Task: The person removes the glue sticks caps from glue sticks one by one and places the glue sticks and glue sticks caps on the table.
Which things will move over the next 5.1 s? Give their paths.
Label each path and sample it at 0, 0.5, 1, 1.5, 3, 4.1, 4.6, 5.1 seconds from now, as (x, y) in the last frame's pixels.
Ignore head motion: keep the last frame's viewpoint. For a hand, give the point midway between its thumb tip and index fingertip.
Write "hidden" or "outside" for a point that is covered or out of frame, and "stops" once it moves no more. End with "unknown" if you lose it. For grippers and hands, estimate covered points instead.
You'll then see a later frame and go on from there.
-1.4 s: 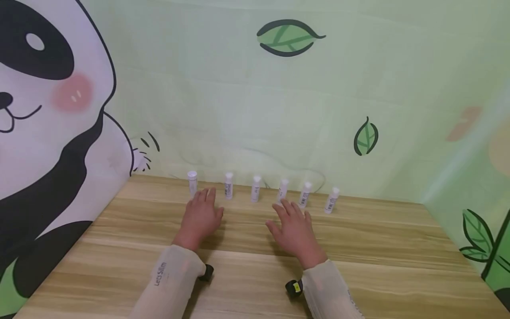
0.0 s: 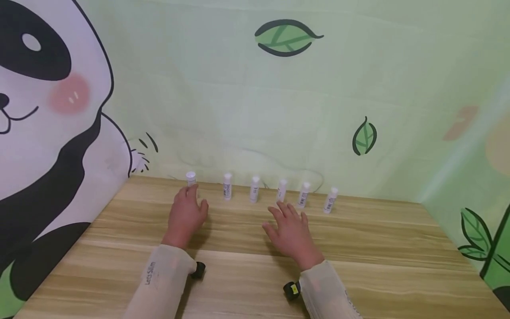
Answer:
white glue stick: (191, 182) (191, 182) (191, 182) (193, 184) (206, 190) (216, 201) (218, 203) (223, 206)
translucent glue stick cap: (190, 176) (190, 176) (190, 176) (191, 177) (202, 178) (214, 190) (216, 192) (221, 194)
left hand: (202, 190) (195, 187) (192, 185) (191, 179) (206, 187) (218, 199) (220, 201) (224, 203)

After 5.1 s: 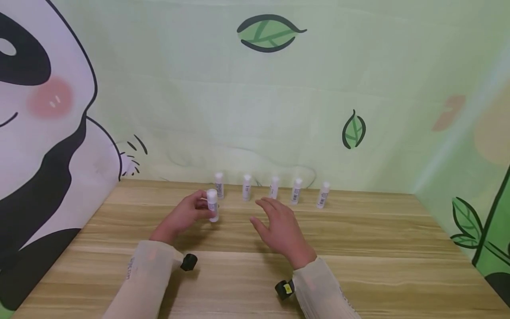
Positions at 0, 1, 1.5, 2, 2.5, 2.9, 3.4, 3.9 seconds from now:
white glue stick: (213, 206) (228, 214) (232, 215) (235, 216) (238, 215) (243, 218) (248, 221) (250, 221)
translucent glue stick cap: (212, 194) (228, 201) (232, 202) (236, 204) (238, 204) (243, 206) (250, 209) (251, 209)
left hand: (216, 203) (229, 209) (234, 210) (236, 213) (239, 213) (243, 215) (249, 218) (251, 217)

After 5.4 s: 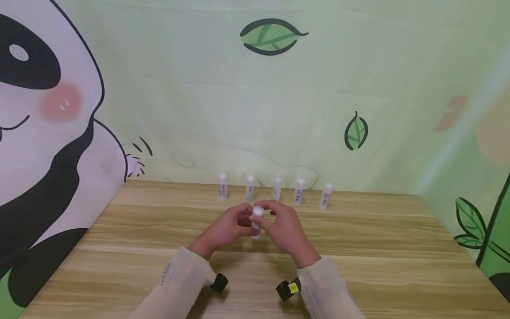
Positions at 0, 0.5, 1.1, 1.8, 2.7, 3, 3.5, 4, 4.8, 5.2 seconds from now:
translucent glue stick cap: (258, 212) (258, 212) (264, 205) (265, 204) (267, 207) (266, 210) (262, 222) (263, 228) (264, 231) (264, 233)
right hand: (250, 208) (250, 208) (255, 201) (256, 200) (257, 202) (257, 206) (254, 216) (255, 223) stops

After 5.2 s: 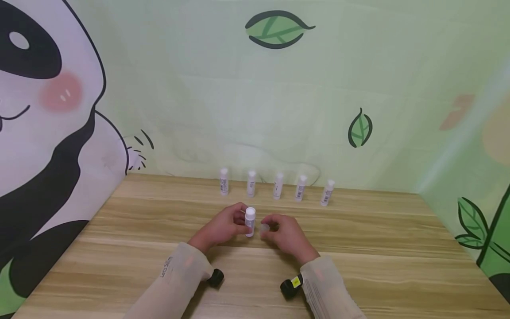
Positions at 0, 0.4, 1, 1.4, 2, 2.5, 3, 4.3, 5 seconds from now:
left hand: (251, 218) (251, 218) (249, 217) (246, 215) (237, 206) (231, 200) (227, 194) (221, 188) (221, 184)

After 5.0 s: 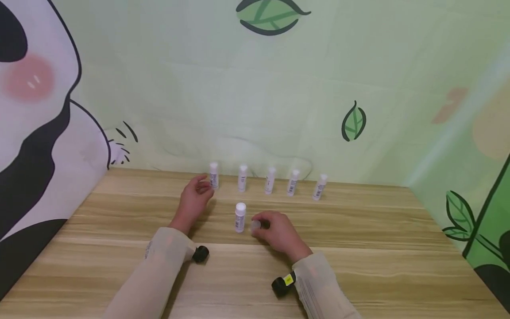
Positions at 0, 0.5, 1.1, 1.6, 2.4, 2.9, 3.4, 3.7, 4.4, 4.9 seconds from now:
white glue stick: (214, 175) (214, 175) (213, 175) (214, 176) (214, 177) (214, 178) (216, 180) (216, 180) (219, 185) (221, 187)
left hand: (211, 180) (211, 178) (214, 176) (215, 174) (216, 174) (216, 175) (217, 177) (219, 178) (221, 182) (222, 184)
right hand: (250, 221) (249, 221) (249, 220) (249, 221) (249, 221) (249, 220) (248, 219) (249, 217) (250, 212) (250, 210)

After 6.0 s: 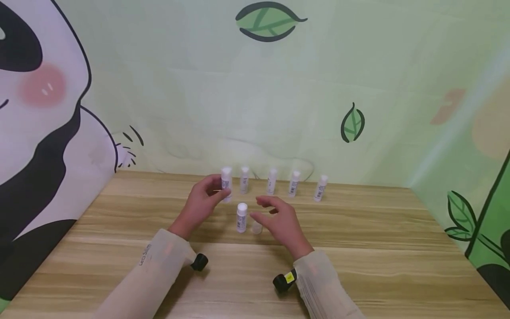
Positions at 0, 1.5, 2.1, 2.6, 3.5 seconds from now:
white glue stick: (227, 184) (251, 194) (259, 199) stops
left hand: (229, 182) (253, 193) (259, 198) stops
right hand: (251, 201) (252, 189) (254, 187) stops

